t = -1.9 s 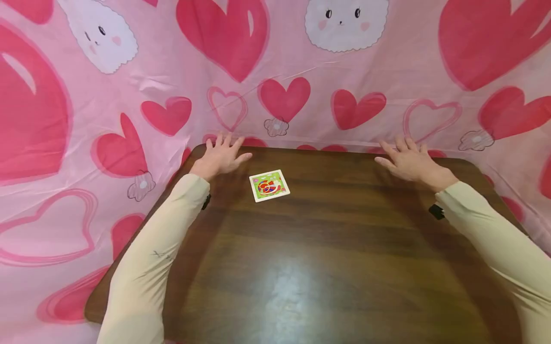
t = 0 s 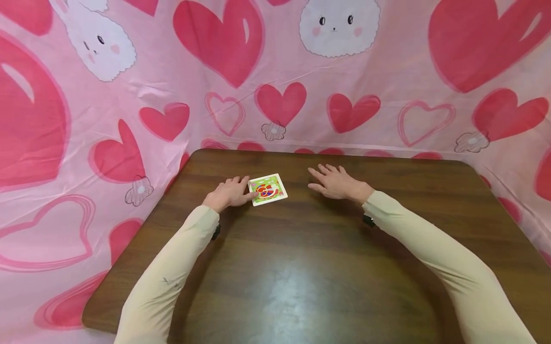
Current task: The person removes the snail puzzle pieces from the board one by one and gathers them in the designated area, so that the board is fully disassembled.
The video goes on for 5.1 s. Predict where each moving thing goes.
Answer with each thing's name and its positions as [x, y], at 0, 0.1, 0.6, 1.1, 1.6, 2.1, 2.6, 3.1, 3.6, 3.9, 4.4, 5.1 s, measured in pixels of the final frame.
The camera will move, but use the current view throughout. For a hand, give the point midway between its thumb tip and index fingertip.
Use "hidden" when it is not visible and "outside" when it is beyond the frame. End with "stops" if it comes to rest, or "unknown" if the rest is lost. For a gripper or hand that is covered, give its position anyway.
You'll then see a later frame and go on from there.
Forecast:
snail puzzle board: [268, 189] [268, 189] [268, 189] [268, 189] [272, 191] [280, 194] [291, 195] [302, 196] [309, 196] [312, 198] [318, 201] hidden
left hand: [251, 186] [251, 186] [255, 188] [256, 192] [261, 194] [269, 196] [281, 197] unknown
right hand: [310, 178] [306, 179] [299, 182] unknown

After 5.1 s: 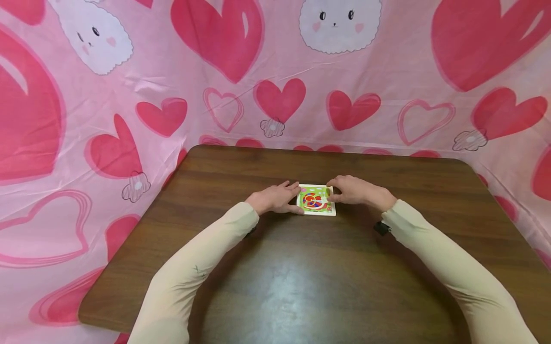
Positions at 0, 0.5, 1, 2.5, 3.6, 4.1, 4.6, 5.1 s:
green and pink jigsaw piece: [307, 191] [307, 191] [307, 191] [307, 191] [307, 191] [307, 190] [308, 186] [329, 185]
right hand: [328, 194] [320, 189] [309, 188] [307, 194] [306, 192] [306, 189] [309, 185] [330, 186]

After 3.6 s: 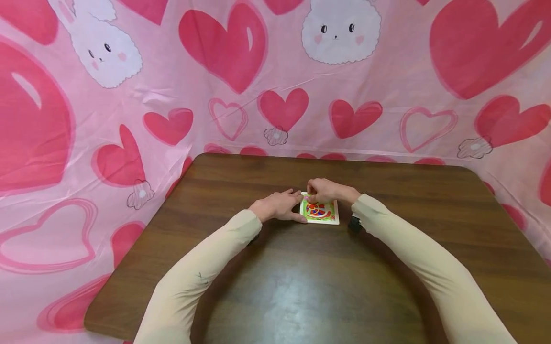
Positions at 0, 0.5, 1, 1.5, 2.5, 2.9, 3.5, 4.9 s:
green and pink jigsaw piece: [309, 198] [309, 197] [311, 193] [332, 192] [360, 201] [360, 202] stops
right hand: [309, 199] [309, 196] [312, 192] [333, 193] [361, 200] [361, 202] [361, 201] [326, 198]

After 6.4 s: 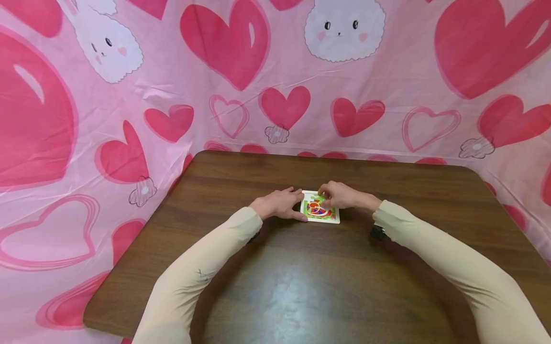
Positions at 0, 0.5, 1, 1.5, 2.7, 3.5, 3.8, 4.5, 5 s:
green jigsaw piece with red tab: [318, 198] [318, 197] [319, 196] [319, 197] [332, 191] [359, 191] [364, 194] [376, 201] [376, 202]
right hand: [320, 202] [321, 200] [321, 198] [321, 200] [335, 193] [364, 193] [368, 196] [382, 202] [381, 204]

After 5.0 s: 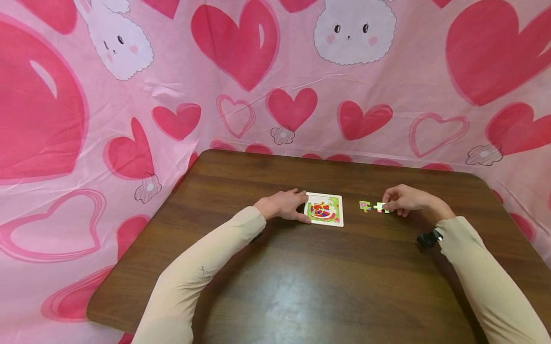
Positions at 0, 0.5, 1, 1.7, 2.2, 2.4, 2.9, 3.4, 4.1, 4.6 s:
right hand: [387, 208] [389, 208] [381, 206] [361, 208] [348, 204] [344, 203] [339, 203] stops

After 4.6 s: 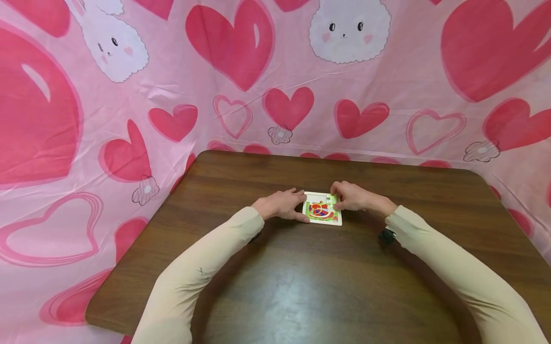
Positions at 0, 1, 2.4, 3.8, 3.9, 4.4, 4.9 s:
light green jigsaw piece: [332, 199] [331, 198] [356, 193] [395, 202] [396, 203] [398, 207] [398, 208]
right hand: [334, 203] [332, 200] [360, 193] [400, 200] [402, 201] stops

